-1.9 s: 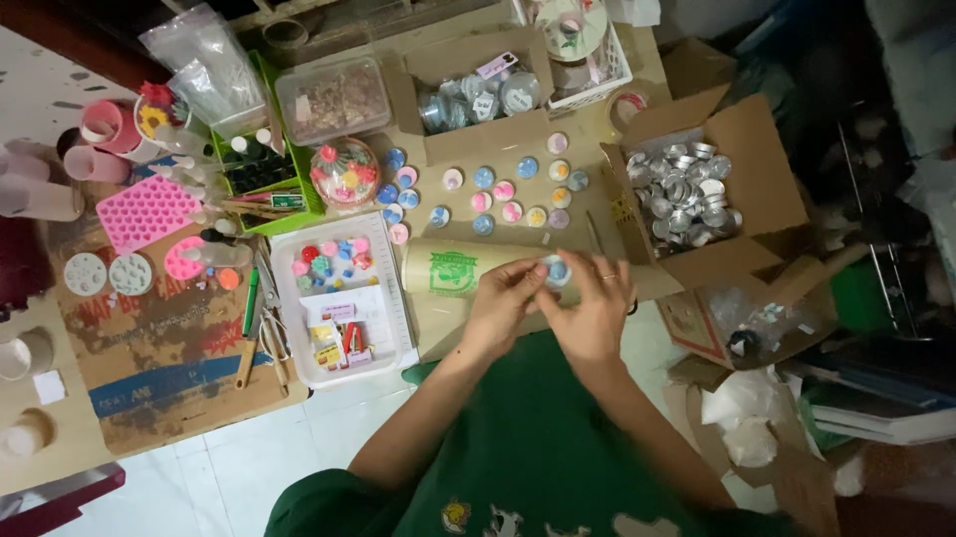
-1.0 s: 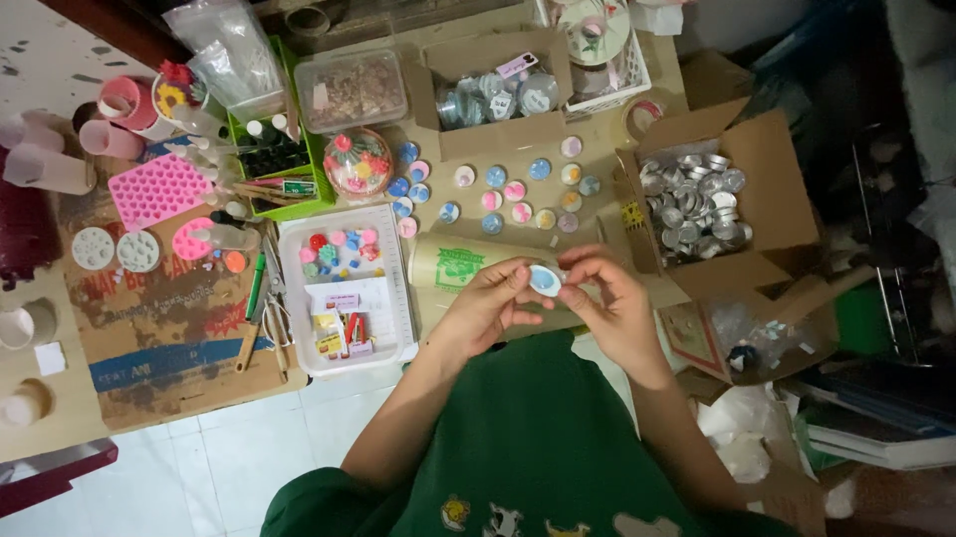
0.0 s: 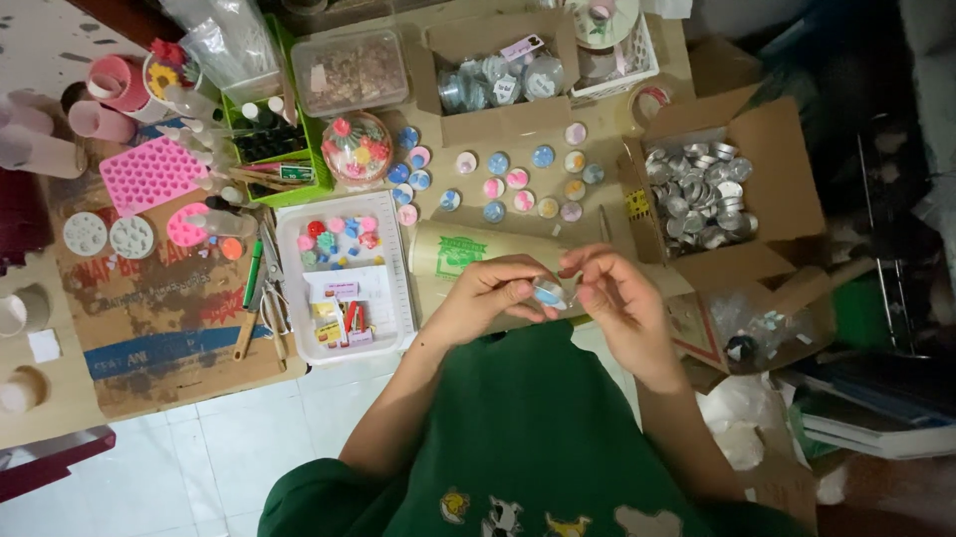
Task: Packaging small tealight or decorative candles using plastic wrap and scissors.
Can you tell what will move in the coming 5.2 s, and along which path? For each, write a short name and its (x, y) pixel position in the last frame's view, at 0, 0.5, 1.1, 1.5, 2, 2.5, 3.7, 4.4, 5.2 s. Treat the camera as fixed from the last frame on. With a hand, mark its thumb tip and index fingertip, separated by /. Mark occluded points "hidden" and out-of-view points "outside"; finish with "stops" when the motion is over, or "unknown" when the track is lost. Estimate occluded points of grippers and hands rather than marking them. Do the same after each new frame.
white tealight candle with blue center: (548, 295) (561, 303) (567, 306) (555, 276) (553, 291) (538, 314) hidden (460, 182) (460, 182)
roll of plastic wrap with green print: (505, 255) (505, 255) (505, 255) (505, 255) (505, 255) (505, 255) (513, 264) (514, 274) (494, 297)
left hand: (529, 282)/(547, 279) (541, 293)/(556, 277) (550, 291)/(571, 284) (535, 266)/(552, 255) (533, 277)/(555, 272) (537, 301)/(551, 290) (465, 192)/(451, 170) (453, 232)/(436, 215) (409, 256)/(392, 254)
right hand: (581, 286)/(586, 290) (572, 281)/(570, 289) (569, 278)/(563, 277) (586, 273)/(577, 267) (575, 274)/(572, 281) (547, 315)/(563, 313) (571, 296)/(578, 280) (582, 293)/(598, 280) (561, 281)/(568, 269)

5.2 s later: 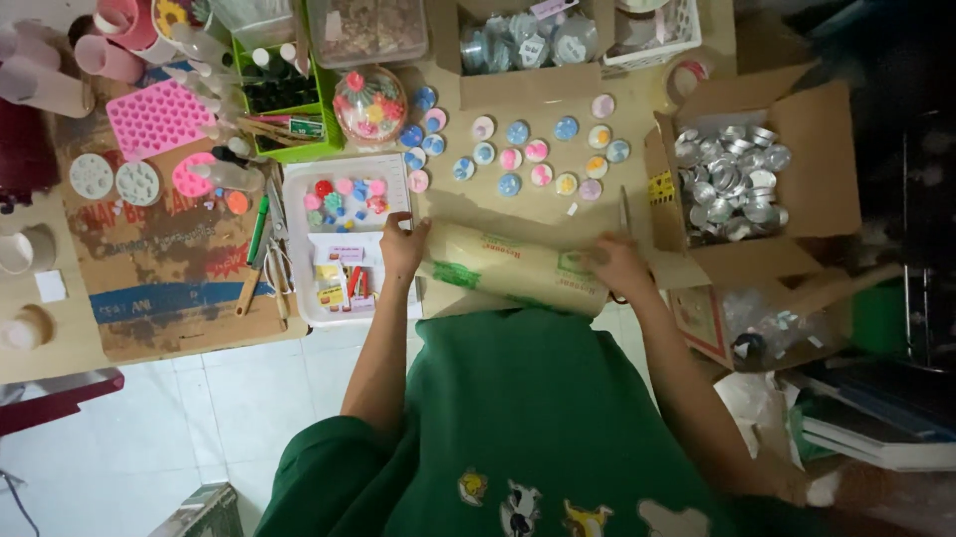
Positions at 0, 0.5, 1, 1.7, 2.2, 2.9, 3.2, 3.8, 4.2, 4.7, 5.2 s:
blue marbled tealight candle: (566, 128) (566, 128) (569, 114) (601, 206) (589, 242) (586, 243) (590, 251) (588, 254) (591, 249) (589, 242) (583, 232)
roll of plastic wrap with green print: (512, 268) (507, 257) (515, 255) (518, 239) (515, 248) stops
left hand: (428, 220)/(409, 217) (597, 252)/(600, 234) (584, 258)/(577, 258) (598, 248)/(591, 250) (603, 231)/(596, 229) (607, 232)/(604, 226) (598, 227)/(600, 218) (567, 249)/(579, 240) (603, 222)/(597, 220) (595, 227)/(591, 217) (586, 218)/(581, 219)
right hand: (583, 258)/(591, 245) (596, 247)/(598, 243) (571, 141)/(570, 107) (608, 224)/(601, 198) (601, 248)/(592, 235) (572, 260)/(584, 231) (570, 260)/(611, 216) (568, 261)/(588, 235) (572, 253)/(589, 231) (573, 251)/(595, 230) (633, 269)/(649, 254)

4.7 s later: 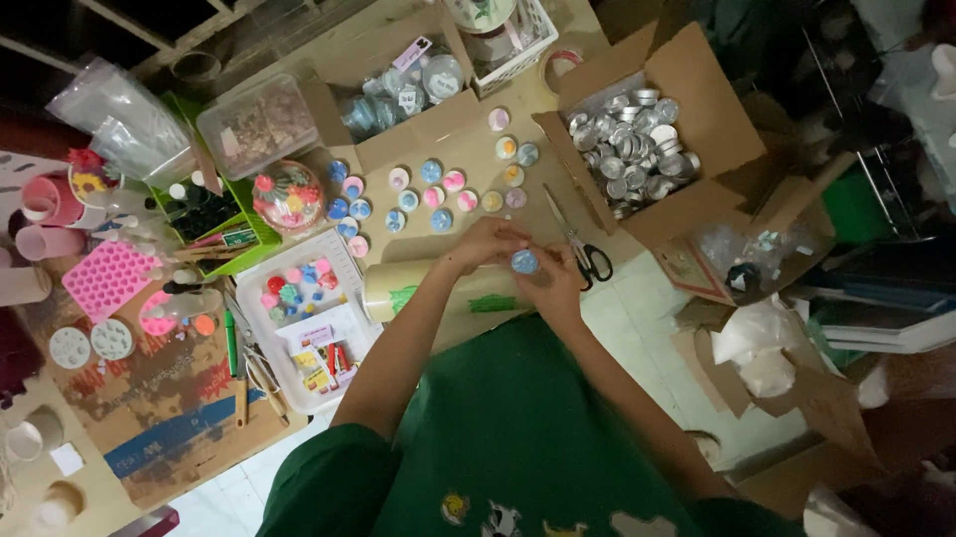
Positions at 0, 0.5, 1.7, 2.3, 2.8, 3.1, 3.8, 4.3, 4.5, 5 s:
blue marbled tealight candle: (524, 261) (520, 252) (528, 254) (529, 247) (503, 200) (504, 217) (525, 243) (533, 259) (539, 278) (520, 281)
black-handled scissors: (575, 243) (577, 242) (596, 309) (551, 297) (586, 252) (577, 249) (565, 262) (544, 283) stops
left hand: (529, 244)/(526, 235) (520, 238)/(519, 238) (531, 241)/(533, 241) (531, 233)/(532, 231) (481, 189)/(493, 189) (483, 204)/(499, 207) (505, 223)/(512, 218) (553, 293)/(532, 237) (561, 315)/(542, 255) (551, 304)/(520, 267)
right hand: (513, 274)/(527, 248) (583, 270)/(594, 251) (619, 341)/(633, 313) (570, 326)/(583, 306) (596, 273)/(609, 264) (604, 259)/(607, 257) (558, 235)/(556, 231) (560, 259)/(567, 264) (542, 288)/(564, 275) (570, 266)/(581, 248)

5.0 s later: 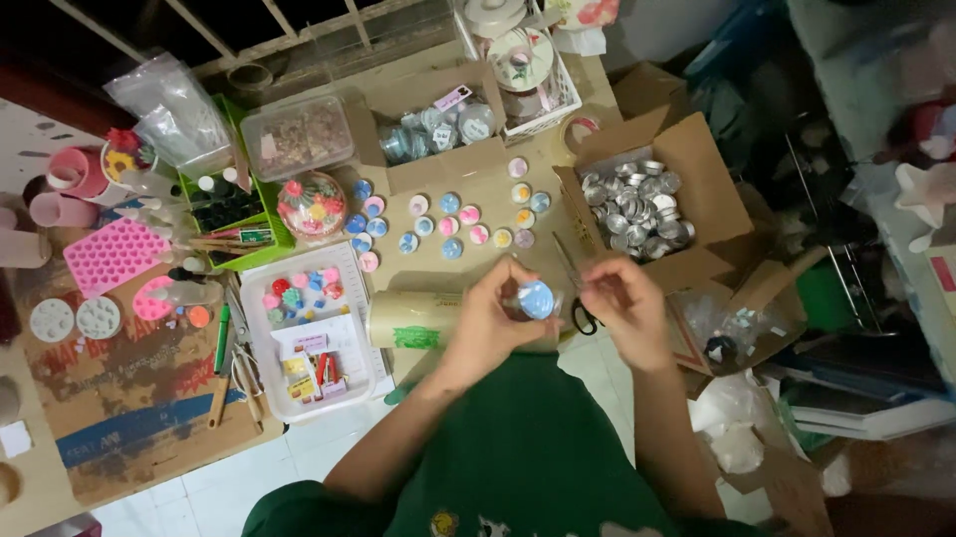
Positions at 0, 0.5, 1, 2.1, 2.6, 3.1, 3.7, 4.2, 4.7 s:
blue marbled tealight candle: (535, 300) (539, 301) (551, 314) (560, 314) (566, 306) (576, 299) (555, 303) stops
left hand: (561, 324)/(536, 288) (553, 314)/(541, 289) (569, 337)/(550, 306) (563, 342)/(574, 294) (557, 338)/(559, 249) (557, 291)/(567, 280) (538, 285)/(554, 304) (546, 296)/(555, 307) (546, 293)/(556, 296)
right hand: (579, 294)/(590, 280) (574, 298)/(571, 297) (568, 288)/(555, 295) (551, 340)/(572, 296) (547, 317)/(584, 290) (547, 288)/(593, 296) (569, 279)/(571, 272) (564, 267)/(562, 273) (550, 301)/(565, 321)

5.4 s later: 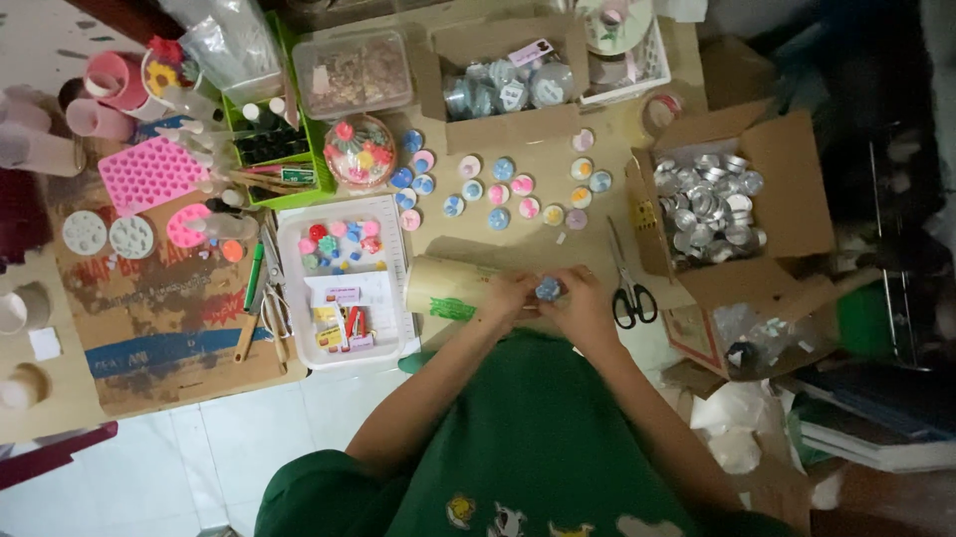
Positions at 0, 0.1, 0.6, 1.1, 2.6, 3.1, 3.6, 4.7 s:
blue marbled tealight candle: (548, 288) (537, 283) (547, 181) stops
roll of plastic wrap with green print: (500, 297) (500, 297) (500, 297) (500, 297) (568, 372) (633, 336) hidden hidden
left hand: (541, 277)/(536, 277) (528, 270)/(526, 276) (413, 269)/(415, 262) (442, 234)/(427, 217) (446, 228)/(440, 202) (442, 311)/(432, 280) (392, 420)/(350, 373) (452, 334)/(488, 299)
right hand: (533, 306)/(547, 276) (525, 304)/(539, 272) (546, 195)/(543, 169) (586, 264)/(603, 256) (654, 410)/(667, 408) (643, 343)/(671, 346) (655, 285)/(641, 288) (452, 354)/(437, 317)

